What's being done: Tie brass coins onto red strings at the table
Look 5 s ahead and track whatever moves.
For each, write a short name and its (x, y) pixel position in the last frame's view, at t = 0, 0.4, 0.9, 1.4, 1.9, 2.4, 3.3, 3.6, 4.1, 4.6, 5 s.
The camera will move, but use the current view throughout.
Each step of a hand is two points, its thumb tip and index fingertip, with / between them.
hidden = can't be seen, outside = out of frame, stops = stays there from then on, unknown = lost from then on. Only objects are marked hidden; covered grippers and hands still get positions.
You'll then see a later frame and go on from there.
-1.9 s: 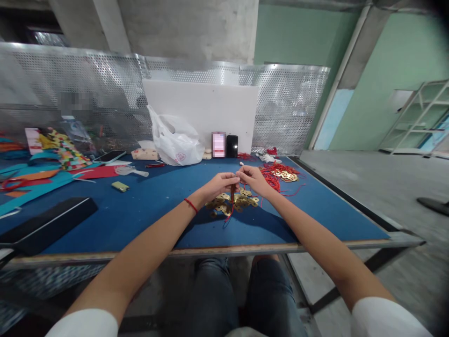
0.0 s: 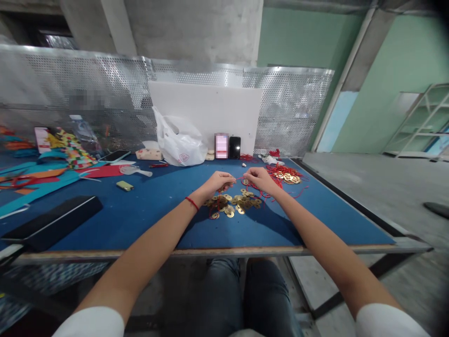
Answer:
left hand: (237, 180)/(235, 184) (238, 179)/(236, 182) (238, 179)/(236, 183) (236, 178)/(234, 182) (239, 178)/(237, 181) (238, 176)/(238, 180) (239, 178)/(236, 182) (238, 175)/(235, 178) (234, 171)/(233, 175) (227, 170)/(227, 174) (234, 176)/(232, 180)
right hand: (243, 174)/(248, 181) (244, 174)/(249, 180) (247, 176)/(244, 176) (243, 178)/(242, 180) (239, 178)/(243, 179) (239, 178)/(238, 179) (237, 180)/(238, 182) (239, 178)/(241, 182) (244, 174)/(243, 167) (234, 194)/(225, 193) (236, 178)/(237, 185)

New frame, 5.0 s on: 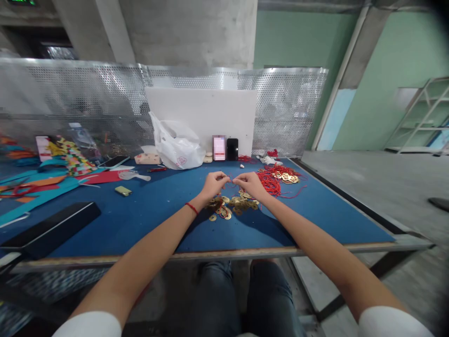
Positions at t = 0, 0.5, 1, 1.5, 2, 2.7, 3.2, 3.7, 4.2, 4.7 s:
red string with tied brass coins: (222, 190) (225, 195) (227, 195) (227, 198) (225, 195) (223, 191) (223, 194) (225, 196) (225, 192) (223, 189)
left hand: (230, 178)/(229, 182) (233, 180)/(232, 184) (236, 185)/(233, 189) (239, 188)/(237, 191) (237, 185)/(235, 189) (233, 181)/(230, 184) (234, 185)/(233, 187) (239, 183)/(235, 185) (235, 182)/(232, 184) (233, 182)/(229, 185)
right hand: (233, 180)/(234, 187) (233, 182)/(237, 189) (235, 182)/(238, 187) (241, 178)/(244, 182) (245, 175)/(245, 174) (232, 185)/(238, 191) (233, 186)/(238, 191) (235, 184)/(238, 192) (238, 174)/(244, 181) (242, 175)/(248, 183)

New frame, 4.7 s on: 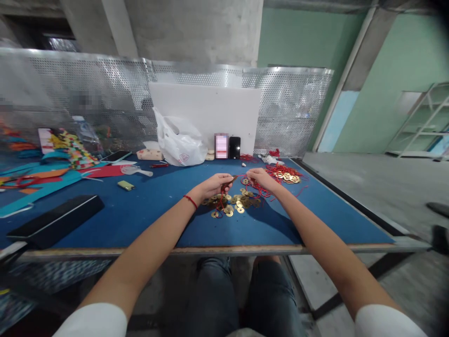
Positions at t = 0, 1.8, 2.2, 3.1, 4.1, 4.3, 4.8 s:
red string with tied brass coins: (225, 186) (234, 170) (238, 172) (240, 169) (242, 172) (242, 171) (240, 168)
right hand: (244, 173)/(249, 181) (234, 174)/(237, 177) (241, 179)/(242, 178) (243, 172)/(242, 177) stops

